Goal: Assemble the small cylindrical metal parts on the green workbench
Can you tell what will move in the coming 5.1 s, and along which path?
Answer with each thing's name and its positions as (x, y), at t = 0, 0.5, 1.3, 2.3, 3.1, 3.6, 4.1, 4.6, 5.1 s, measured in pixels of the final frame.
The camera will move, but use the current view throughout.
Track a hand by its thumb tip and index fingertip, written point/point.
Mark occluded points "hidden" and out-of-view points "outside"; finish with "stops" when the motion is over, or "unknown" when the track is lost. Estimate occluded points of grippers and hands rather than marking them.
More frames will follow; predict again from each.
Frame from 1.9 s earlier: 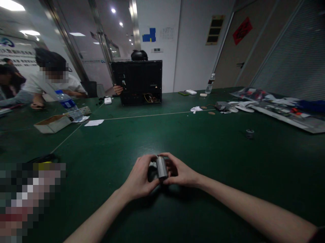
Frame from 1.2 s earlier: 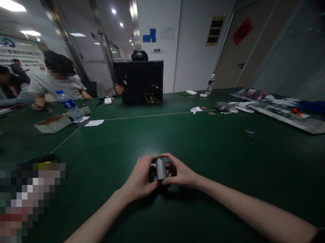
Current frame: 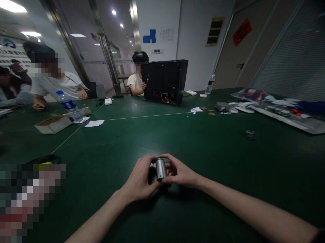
large silver metal cylinder: (161, 168) (161, 168) (162, 169) (159, 173) (156, 168) (157, 168) (242, 132) (296, 151) (298, 151)
left hand: (161, 181)/(159, 162) (159, 178)/(158, 161) (154, 174)/(160, 159) (161, 179)/(163, 169) (157, 173)/(157, 163) (160, 183)/(158, 158) (164, 188)/(159, 160) (165, 191)/(160, 163) (163, 185)/(162, 171)
right hand: (164, 185)/(159, 160) (165, 185)/(159, 160) (163, 185)/(160, 158) (164, 170)/(162, 170) (166, 170)/(164, 168) (158, 178)/(155, 166) (239, 134)/(241, 130) (284, 147)/(305, 141) (173, 175)/(167, 165)

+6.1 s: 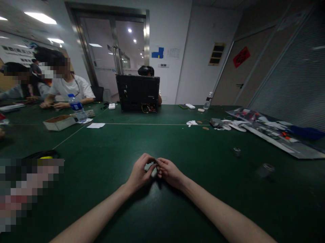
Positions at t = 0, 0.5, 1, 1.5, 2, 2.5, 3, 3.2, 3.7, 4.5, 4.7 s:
tiny metal part: (155, 163) (154, 162) (152, 164) (152, 164) (151, 164) (152, 164) (174, 144) (216, 136) (264, 163) (260, 164) (260, 164)
right hand: (157, 160)/(156, 163) (155, 162)/(155, 163) (154, 165)/(153, 164) (154, 163)/(153, 164) (153, 165)/(152, 165) (153, 166)/(152, 164) (176, 143)/(176, 143) (218, 136)/(218, 135) (267, 164)/(268, 165) unknown

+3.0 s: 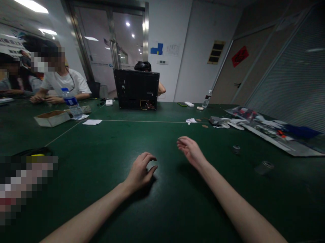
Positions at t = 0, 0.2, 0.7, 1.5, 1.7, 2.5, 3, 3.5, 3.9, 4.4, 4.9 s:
small gray metal cylinder: (236, 149) (236, 149) (236, 149) (236, 149) (236, 149) (235, 148) (178, 145) (153, 173) (155, 169) (159, 163) (158, 164)
tiny metal part: (178, 141) (222, 132) (268, 161) (265, 162) (264, 162) hidden hidden hidden hidden hidden hidden
left hand: (155, 167)/(157, 162) (154, 166)/(155, 162) (155, 167)/(157, 164) (156, 167)/(157, 165) (155, 167)/(157, 165) (154, 167)/(156, 165) (154, 167)/(156, 165) (149, 163)/(153, 160) (151, 162)/(155, 160) (158, 173)/(159, 155) (157, 172)/(159, 157)
right hand: (181, 140)/(181, 140) (224, 133)/(224, 132) (272, 161)/(272, 162) unknown

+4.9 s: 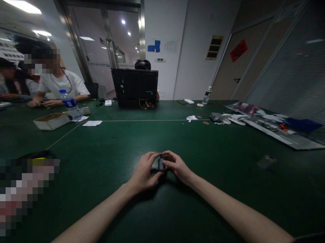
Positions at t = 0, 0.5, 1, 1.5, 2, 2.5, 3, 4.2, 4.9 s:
right hand: (163, 163)/(162, 156) (161, 165)/(159, 159) (164, 165)/(160, 158) (162, 167)/(159, 159) (160, 166)/(158, 160) (163, 161)/(158, 159) (163, 160)/(159, 160) (163, 162)/(159, 161) (163, 157)/(162, 168)

